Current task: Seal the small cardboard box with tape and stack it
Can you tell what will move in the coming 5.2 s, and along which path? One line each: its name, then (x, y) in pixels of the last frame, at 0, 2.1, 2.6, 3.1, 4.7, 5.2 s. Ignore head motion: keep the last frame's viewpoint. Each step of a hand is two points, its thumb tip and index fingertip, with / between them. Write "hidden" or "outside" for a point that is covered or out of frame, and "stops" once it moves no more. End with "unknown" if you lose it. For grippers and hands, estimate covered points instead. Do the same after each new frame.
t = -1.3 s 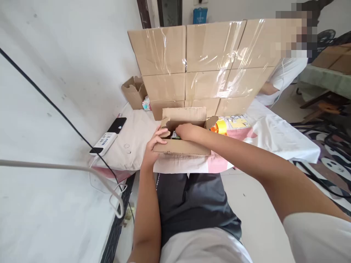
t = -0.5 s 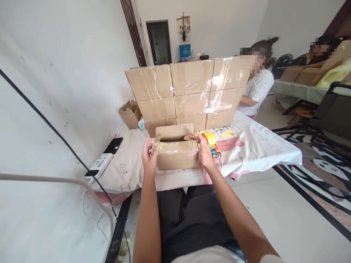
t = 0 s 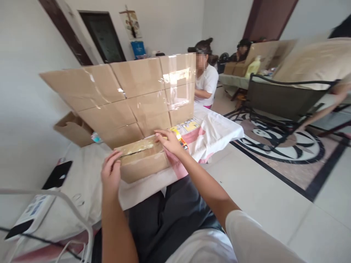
orange and blue tape dispenser with yellow roll: (179, 139) (204, 167) hidden hidden (190, 204) (195, 155)
strip of clear tape: hidden (196, 207) hidden hidden (180, 192) (177, 189)
left hand: (120, 160)/(125, 155) (199, 193)/(199, 202) (208, 208)/(206, 214) (194, 197)/(192, 206) (179, 194)/(182, 188) (173, 188)/(180, 187)
right hand: (157, 133)/(154, 131) (214, 153)/(206, 158) unknown

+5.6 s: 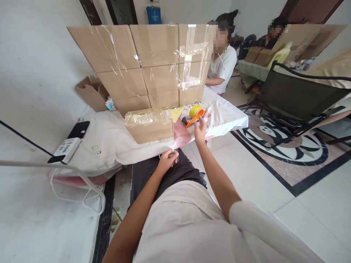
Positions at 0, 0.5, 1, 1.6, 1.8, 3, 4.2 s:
strip of clear tape: (175, 153) (173, 152) (178, 152) (178, 153) (178, 152) (152, 97) hidden
right hand: (193, 124)/(194, 120) (175, 150)/(173, 151) (179, 147)/(178, 150) (181, 147)/(181, 151) (181, 147)/(181, 149) (155, 106)/(147, 95) (188, 99)/(187, 99)

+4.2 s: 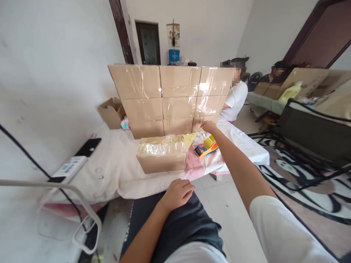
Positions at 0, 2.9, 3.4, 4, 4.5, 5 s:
strip of clear tape: hidden (188, 156) (185, 154) (185, 154) (179, 154) (178, 153)
left hand: (190, 190)/(193, 192) (141, 155)/(145, 155) (140, 155)/(144, 155) (140, 155)/(144, 156) (135, 157)/(141, 160) (137, 158)/(135, 156)
right hand: (202, 128)/(201, 128) (190, 156)/(187, 155) (188, 158)/(186, 158) (186, 157)/(183, 156) (181, 163)/(178, 153) (181, 161)/(178, 153)

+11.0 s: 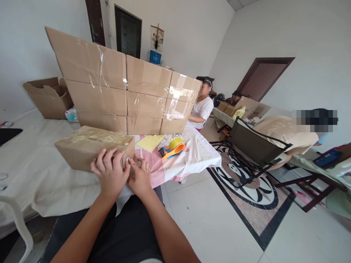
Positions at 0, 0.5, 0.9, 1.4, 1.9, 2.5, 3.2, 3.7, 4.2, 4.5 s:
small cardboard box: (95, 150) (96, 149) (95, 147) (103, 149) (106, 149) (105, 151) (109, 153) stops
strip of clear tape: (128, 159) (128, 157) (127, 161) (129, 164) (130, 164) (130, 164) (141, 157) hidden hidden hidden
left hand: (128, 161)/(124, 151) (127, 162)/(123, 151) (125, 162)/(119, 152) (128, 165)/(117, 153) (127, 166)/(120, 155) (126, 166)/(118, 156) stops
right hand: (127, 173)/(128, 158) (129, 172)/(131, 155) (118, 175)/(133, 142) (117, 179)/(139, 147) (130, 165)/(138, 148) (132, 164)/(134, 158) (141, 159)/(139, 160) (188, 129)/(186, 129) unknown

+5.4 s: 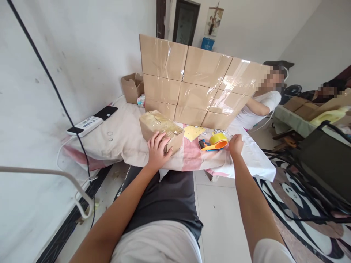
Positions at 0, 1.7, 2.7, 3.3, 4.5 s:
small cardboard box: (161, 131) (156, 131) (266, 157) (259, 144) hidden
left hand: (171, 147)/(169, 140) (169, 149)/(168, 140) (151, 142)/(152, 139) (157, 146)/(159, 143) unknown

